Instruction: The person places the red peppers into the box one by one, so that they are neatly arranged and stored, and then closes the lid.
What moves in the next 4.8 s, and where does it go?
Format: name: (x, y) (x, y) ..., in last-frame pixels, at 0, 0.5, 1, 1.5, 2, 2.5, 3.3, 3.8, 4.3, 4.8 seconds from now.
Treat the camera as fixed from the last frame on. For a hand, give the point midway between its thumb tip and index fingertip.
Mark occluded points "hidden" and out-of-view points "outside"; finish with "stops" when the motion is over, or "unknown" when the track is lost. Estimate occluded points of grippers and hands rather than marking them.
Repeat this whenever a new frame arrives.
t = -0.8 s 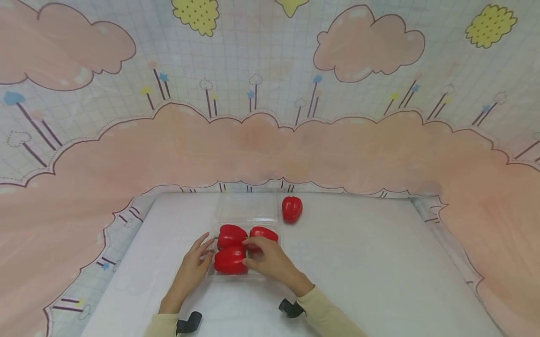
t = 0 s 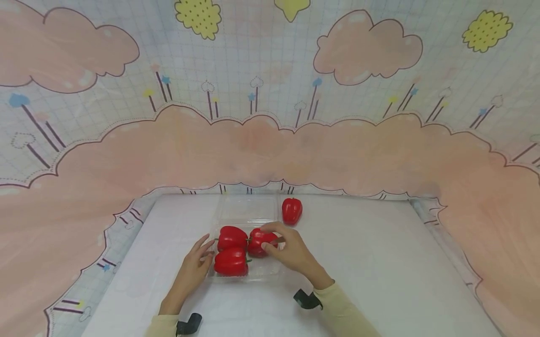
right hand: (255, 238) (270, 229) (282, 224) (289, 220) (293, 211) (291, 203) (289, 204) (292, 200) (290, 201) (287, 205)

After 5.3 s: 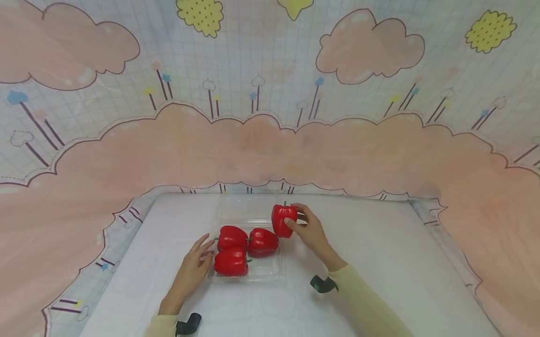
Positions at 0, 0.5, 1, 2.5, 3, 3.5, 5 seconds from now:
red bell pepper: (284, 220) (281, 229) (277, 236) (275, 246) (270, 248) (267, 253) (264, 258)
right hand: (283, 213) (279, 221) (274, 227) (268, 241) (266, 243) (264, 249) (264, 255)

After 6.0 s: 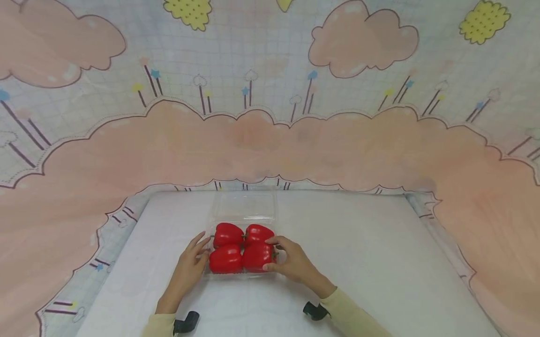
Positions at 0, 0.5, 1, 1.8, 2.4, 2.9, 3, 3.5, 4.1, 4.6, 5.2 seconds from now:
right hand: (258, 254) (258, 256) (261, 247) (270, 220) (270, 206) (270, 203) (270, 203) (271, 207) (271, 208) (271, 206) (272, 203)

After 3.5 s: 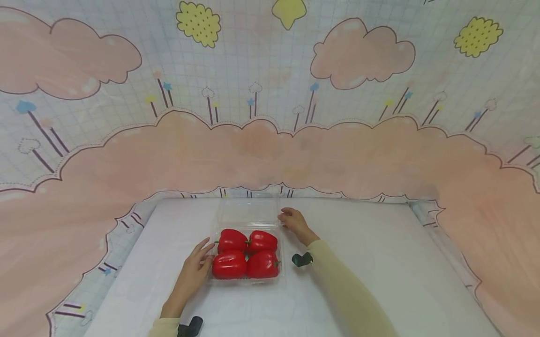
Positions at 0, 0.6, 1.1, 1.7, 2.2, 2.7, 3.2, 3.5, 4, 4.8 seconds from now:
left hand: (209, 249) (209, 250) (208, 250) (209, 251) (205, 248) (195, 224) (185, 198) (187, 191) (198, 193) (197, 207)

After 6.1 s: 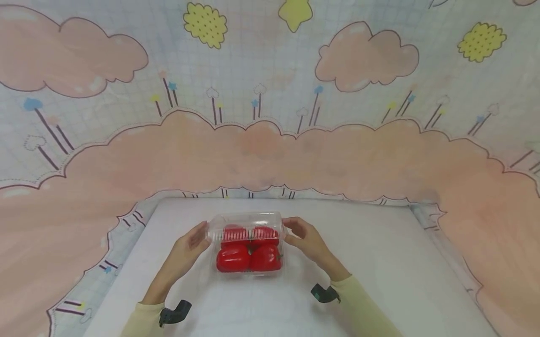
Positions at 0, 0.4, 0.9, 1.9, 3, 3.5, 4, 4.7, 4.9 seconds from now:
left hand: (203, 230) (204, 232) (203, 236) (203, 250) (205, 258) stops
right hand: (276, 229) (277, 232) (278, 238) (279, 250) (278, 256) stops

